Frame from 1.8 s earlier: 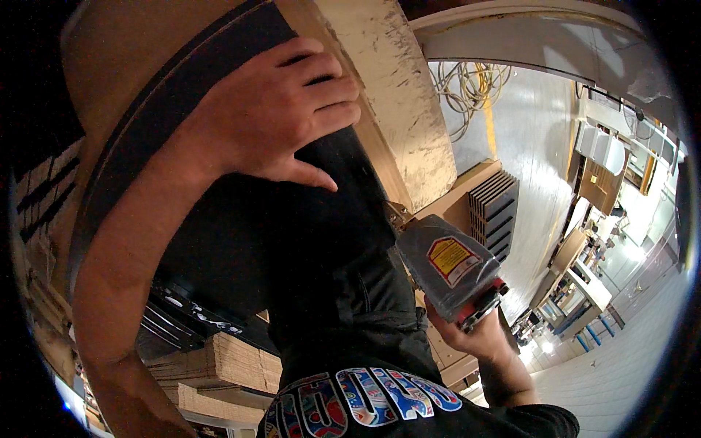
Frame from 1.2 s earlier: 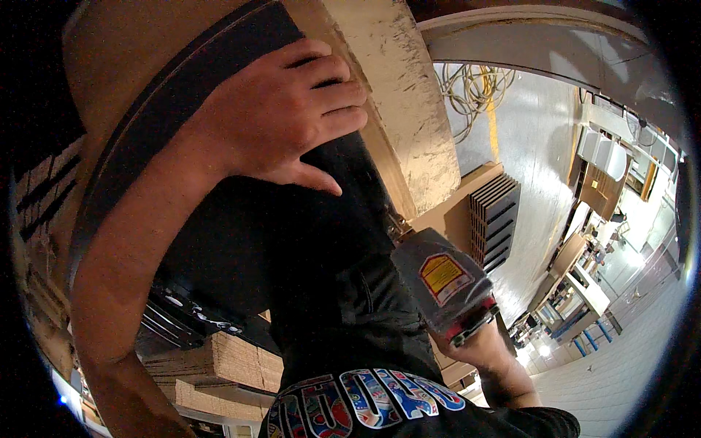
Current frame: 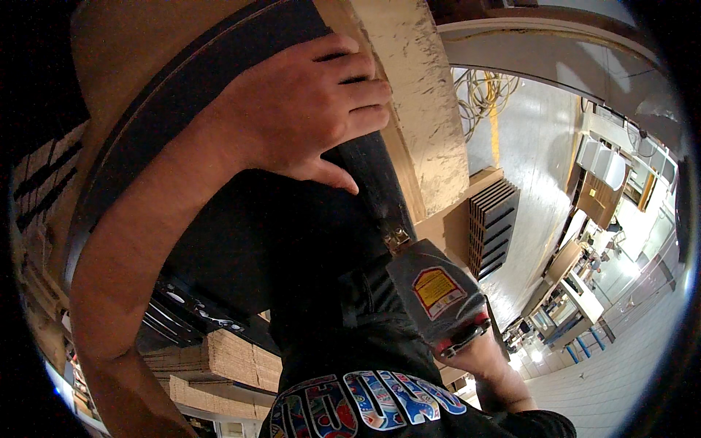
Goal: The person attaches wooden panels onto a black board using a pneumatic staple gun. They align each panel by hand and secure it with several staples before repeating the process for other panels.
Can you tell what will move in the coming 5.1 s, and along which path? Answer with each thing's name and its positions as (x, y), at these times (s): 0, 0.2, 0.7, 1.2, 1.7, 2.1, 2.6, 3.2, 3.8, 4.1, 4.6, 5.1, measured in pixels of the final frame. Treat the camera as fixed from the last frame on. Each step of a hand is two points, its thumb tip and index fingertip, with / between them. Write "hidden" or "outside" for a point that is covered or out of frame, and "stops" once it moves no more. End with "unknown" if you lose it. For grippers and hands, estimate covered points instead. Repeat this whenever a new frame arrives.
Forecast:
grey and red pneumatic staple gun: (437, 293) (437, 293) (453, 320) (462, 304) (475, 279) (452, 276) (463, 216) (466, 217) (452, 241) (451, 235) (445, 229) (440, 308)
left hand: (346, 179)/(376, 112) (346, 179)/(376, 113) (326, 190)/(349, 118) (328, 237)/(370, 214) (266, 198)/(317, 151) (264, 109)/(310, 22) (280, 84)/(326, 27) unknown
right hand: (424, 357)/(429, 301) (421, 358)/(428, 298) (441, 340)/(446, 292) (448, 330)/(453, 279) (464, 327)/(467, 257) (461, 338)/(451, 250) (456, 297)/(454, 263) (443, 316)/(458, 248) (442, 340)/(465, 266) (434, 335)/(454, 267) (438, 309)/(447, 262) (441, 331)/(444, 281)

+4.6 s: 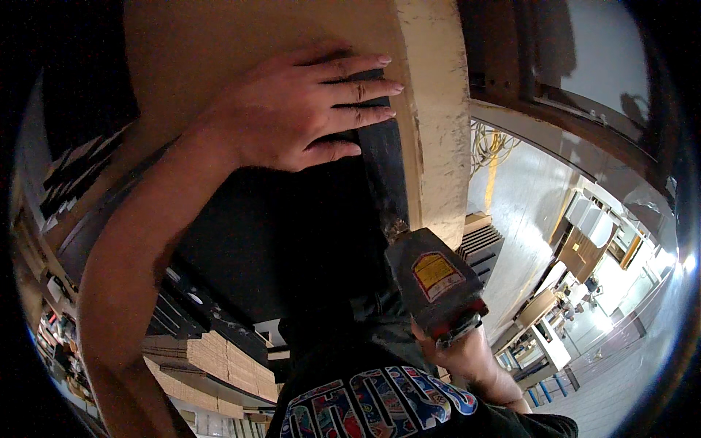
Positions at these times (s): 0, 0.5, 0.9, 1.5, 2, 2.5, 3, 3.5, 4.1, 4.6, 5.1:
grey and red pneumatic staple gun: (435, 283) (422, 339) (396, 365) (401, 388) (431, 361) (437, 394) outside outside stops
brown spacer board with handwritten characters: hidden hidden (39, 192) (39, 192) (55, 159) (44, 213) (289, 267) (340, 218) stops
black wooden strip with smeared glue: (199, 301) (199, 301) (199, 301) (199, 301) (199, 301) (199, 301) (199, 301) (199, 301) (220, 278) (236, 313) (247, 300)
left hand: (344, 143)/(389, 108) (354, 127)/(398, 96) (360, 260)/(335, 218) (218, 249)/(164, 257) (112, 139)/(104, 134) (69, 210)/(79, 202) (296, 291)/(282, 275) (285, 248)/(278, 228) (161, 244)/(144, 212) (157, 259)/(142, 195) (159, 247)/(149, 187)
right hand: (417, 339)/(429, 303) (417, 356)/(425, 318) (405, 359)/(419, 328) (404, 347)/(427, 304) (426, 341)/(445, 316) (435, 344)/(458, 310) outside (351, 57)/(368, 10) (271, 309)/(280, 284) (289, 329)/(298, 302) (310, 314)/(312, 291)

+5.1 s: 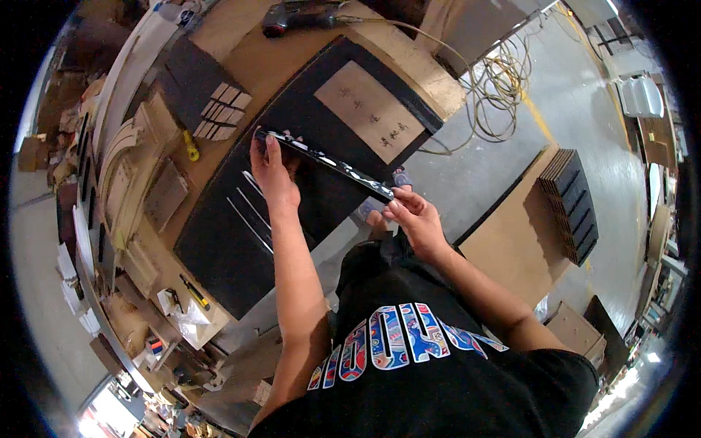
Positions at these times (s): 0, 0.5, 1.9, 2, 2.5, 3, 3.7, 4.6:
grey and red pneumatic staple gun: (299, 18) (299, 18) (299, 18) (299, 18) (371, 19) (458, 37) (462, 188) (423, 172)
black wooden strip with smeared glue: (326, 162) (346, 148) (340, 140) (343, 142) (346, 140) (351, 151) (348, 159) (354, 173)
left hand: (269, 135)/(262, 129) (323, 96)/(291, 98) (395, 183)/(367, 154) (394, 179)/(368, 152) (389, 185)/(365, 156) (389, 172)/(365, 145) (381, 169)/(359, 145) (387, 168)/(363, 145)
right hand: (392, 203)/(391, 192) (387, 188)/(376, 202) (419, 171)/(421, 185) (410, 126)/(418, 135) (309, 37)/(306, 18) (412, 11)/outside (470, 210)/(478, 203) (437, 184)/(444, 182)

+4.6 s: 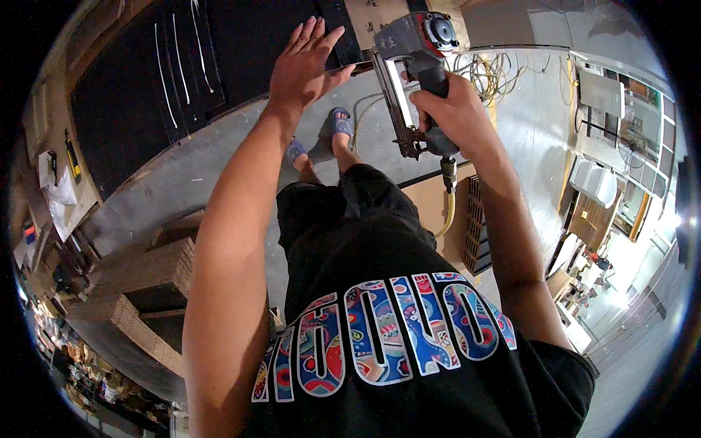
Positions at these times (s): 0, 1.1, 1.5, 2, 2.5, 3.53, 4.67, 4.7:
grey and red pneumatic staple gun: (416, 68) (418, 74) (408, 66) (404, 68) (403, 68) (403, 68) (396, 33) (396, 32)
black wooden strip with smeared glue: (337, 24) (338, 24) (338, 22) (338, 21) (337, 20) (335, 7) (337, 21) (337, 20)
left hand: (352, 67)/(344, 27) (350, 66)/(339, 25) (352, 66)/(342, 26) (355, 67)/(343, 26) (355, 67)/(343, 27) (354, 68)/(344, 30) (330, 3)/outside (329, 3)/outside
right hand: (416, 95)/(421, 99) (417, 104)/(424, 111) (410, 97)/(412, 96) (406, 95)/(404, 93) (405, 94)/(402, 90) (407, 101)/(410, 101) (398, 64)/(393, 61) (399, 64)/(393, 60)

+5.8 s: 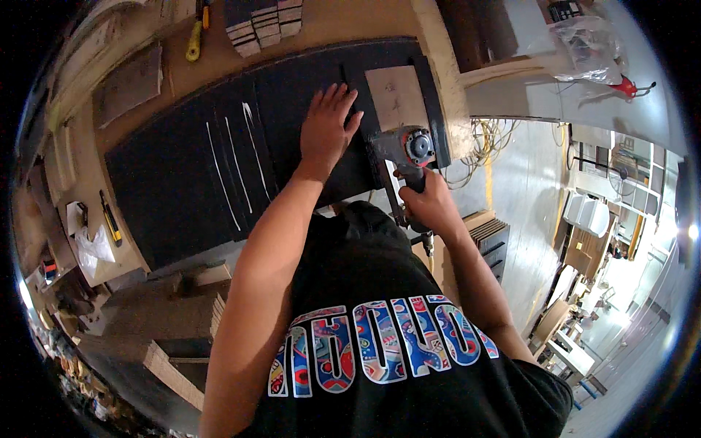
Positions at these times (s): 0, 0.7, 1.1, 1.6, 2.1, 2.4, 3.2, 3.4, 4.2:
grey and red pneumatic staple gun: (403, 164) (406, 110) (405, 111) (405, 111) (406, 116) (406, 119) (398, 122) stops
left hand: (362, 112)/(354, 89) (350, 88)/(349, 67) stops
right hand: (406, 189)/(405, 180) (410, 133)/(413, 137) (407, 131)/(405, 132) (409, 135)/(411, 137) (409, 138)/(404, 135) (408, 141)/(405, 138) (400, 146)/(401, 148) (402, 147)/(396, 138) (402, 146)/(405, 145)

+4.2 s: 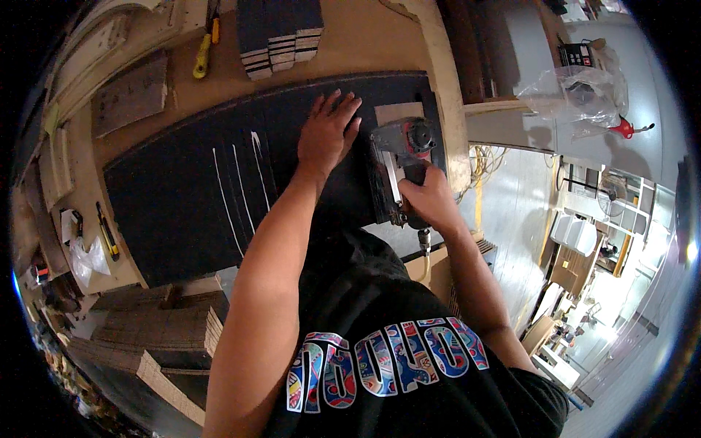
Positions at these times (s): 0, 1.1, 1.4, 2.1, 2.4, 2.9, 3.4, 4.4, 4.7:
grey and red pneumatic staple gun: (401, 158) (404, 116) (404, 116) (392, 117) (392, 117) (445, 53) (380, 20) (399, 24) (399, 24)
black wooden strip with glue line: (262, 176) (262, 176) (262, 176) (262, 176) (262, 176) (262, 176) (262, 176) (268, 190) (271, 186)
left hand: (359, 119)/(358, 99) (357, 122)/(361, 112) (360, 123)/(362, 114) (358, 125)/(358, 115) (359, 124)/(359, 115) (352, 120)/(347, 105) (339, 124)/(334, 107) (269, 95)/(255, 98) (267, 89)/(253, 100)
right hand: (404, 181)/(406, 179) (404, 137)/(400, 133) (406, 143)/(405, 144) (392, 140)/(390, 138) (392, 140)/(391, 143) (455, 87)/(455, 56) (385, 32)/(380, 13) (287, 243)/(283, 241) (290, 234)/(282, 235)

